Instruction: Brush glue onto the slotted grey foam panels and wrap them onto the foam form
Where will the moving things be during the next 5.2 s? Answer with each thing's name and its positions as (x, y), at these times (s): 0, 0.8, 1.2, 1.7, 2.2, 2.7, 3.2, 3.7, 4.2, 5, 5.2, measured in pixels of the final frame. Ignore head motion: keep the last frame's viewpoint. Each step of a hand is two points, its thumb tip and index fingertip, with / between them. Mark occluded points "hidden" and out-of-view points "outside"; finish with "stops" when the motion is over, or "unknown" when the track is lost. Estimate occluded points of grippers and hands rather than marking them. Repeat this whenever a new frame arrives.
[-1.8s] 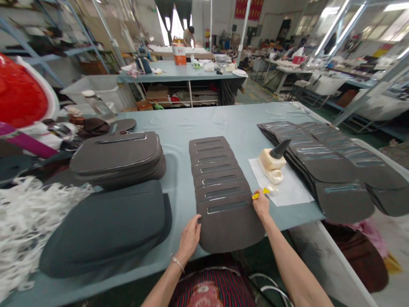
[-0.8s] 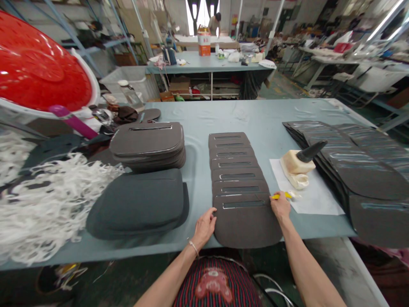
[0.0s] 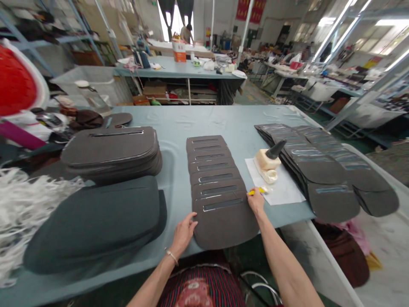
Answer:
yellow-handled glue brush: (257, 191) (258, 191) (256, 191) (247, 195) (248, 192) (274, 184) (285, 177) (267, 192) (221, 204) (243, 200) (252, 199)
left hand: (196, 222)/(197, 215) (196, 223)/(197, 215) (194, 224)/(196, 216) (211, 222)/(205, 207) (211, 223)/(205, 206) (213, 223)/(206, 207) (213, 223)/(208, 206) (211, 222)/(204, 207) (198, 219)/(197, 211) stops
right hand: (250, 194)/(251, 192) (251, 195)/(251, 192) (248, 194)/(250, 192) (243, 204)/(238, 199) (238, 195)/(241, 195) (271, 183)/(270, 180) (282, 175)/(281, 175) (264, 190)/(263, 190) (223, 204)/(222, 205) (244, 199)/(244, 200) (250, 198)/(250, 199)

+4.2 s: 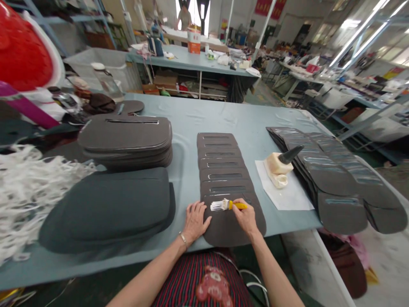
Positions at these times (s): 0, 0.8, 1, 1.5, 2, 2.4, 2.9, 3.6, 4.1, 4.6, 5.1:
yellow-handled glue brush: (233, 205) (255, 203) (264, 202) (218, 188) (238, 188) (249, 186) (254, 187) (254, 190) (260, 191) (218, 205) (221, 211)
left hand: (209, 217)/(208, 208) (208, 215)/(207, 207) (208, 216)/(207, 207) (207, 199)/(208, 194) (207, 199)/(208, 194) (205, 198)/(205, 191) (206, 204)/(208, 199) (207, 211)/(210, 203) (209, 212)/(212, 204) (205, 217)/(207, 211) (206, 219)/(208, 214)
right hand: (236, 205)/(235, 205) (257, 202)/(256, 203) (262, 201)/(262, 203) (219, 187)/(219, 187) (243, 186)/(243, 187) (246, 184)/(246, 186) (251, 185)/(252, 186) (252, 187)/(252, 189) (260, 189)/(259, 191) (220, 204)/(217, 205) (228, 208)/(225, 207)

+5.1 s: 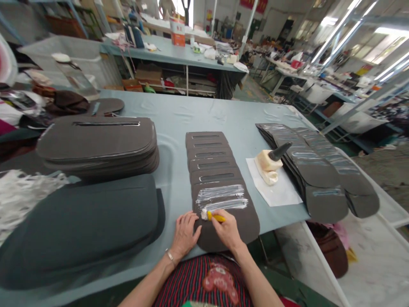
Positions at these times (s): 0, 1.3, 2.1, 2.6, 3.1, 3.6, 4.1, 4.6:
yellow-handled glue brush: (214, 217) (214, 175) (291, 178) (288, 181) (209, 174) (221, 171) (240, 171) (246, 177)
left hand: (199, 225)/(201, 220) (200, 192)/(201, 186) (195, 187)/(192, 192) (195, 187)/(195, 187) (199, 187)/(199, 182) (198, 187)/(198, 182) (196, 187)/(196, 182) (200, 194)/(201, 188)
right hand: (221, 214)/(218, 213) (216, 174)/(215, 174) (295, 178)/(294, 178) (288, 180)/(289, 180) (210, 173)/(209, 174) (219, 171)/(218, 172) (239, 170)/(239, 171) (243, 174)/(243, 176)

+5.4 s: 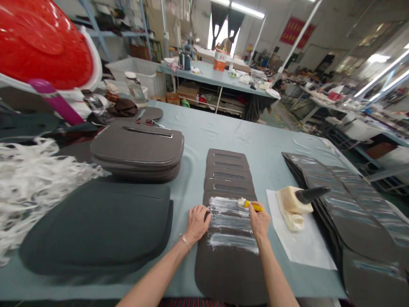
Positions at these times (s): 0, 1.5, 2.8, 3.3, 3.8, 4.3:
yellow-handled glue brush: (251, 205) (259, 188) (303, 214) (318, 227) (267, 195) (227, 169)
left hand: (210, 215)/(211, 212) (211, 197)/(213, 191) (215, 195)/(214, 191) (212, 189)/(209, 197) (210, 176)/(210, 172) (210, 177)/(211, 173)
right hand: (251, 204)/(250, 204) (259, 188)/(258, 188) (304, 213)/(301, 213) (323, 227)/(320, 229) unknown

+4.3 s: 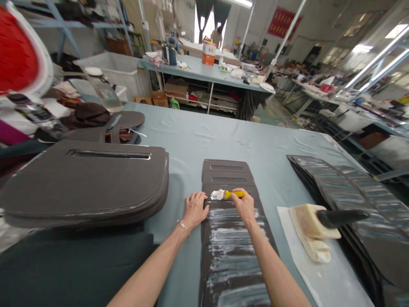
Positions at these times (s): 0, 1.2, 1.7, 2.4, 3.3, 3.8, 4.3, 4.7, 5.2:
yellow-handled glue brush: (230, 194) (225, 181) (241, 178) (222, 175) (335, 240) (357, 269) (274, 199) (232, 164) (248, 162)
left hand: (208, 206)/(209, 200) (207, 194)/(210, 191) (205, 194)/(210, 190) (205, 186)/(209, 184) (201, 184)/(199, 187) unknown
right hand: (236, 194)/(235, 193) (229, 181)/(227, 181) (240, 179)/(238, 180) (228, 174)/(227, 174) (332, 236)/(330, 237) (360, 267)/(357, 268) unknown

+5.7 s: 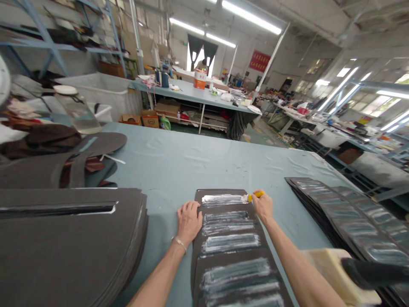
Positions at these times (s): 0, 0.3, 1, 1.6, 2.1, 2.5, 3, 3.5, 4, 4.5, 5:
yellow-handled glue brush: (253, 196) (221, 186) (250, 187) (254, 188) (228, 185) (226, 197) (252, 196) (216, 197) (214, 206) (258, 203) (248, 208)
left hand: (201, 211)/(203, 207) (201, 204)/(204, 199) (201, 204)/(205, 200) (201, 204)/(204, 199) (198, 209)/(203, 204) (199, 213)/(204, 211) (200, 214)/(204, 212) (200, 214)/(205, 212) (202, 223)/(206, 219) stops
right hand: (254, 195)/(253, 194) (224, 185)/(223, 184) (253, 187)/(251, 185) (253, 187)/(251, 186) (226, 186)/(224, 185) (232, 197)/(229, 195) (256, 196)/(253, 196) (223, 197)/(220, 194) (219, 205)/(217, 203) (260, 203)/(257, 201) (250, 209)/(247, 208)

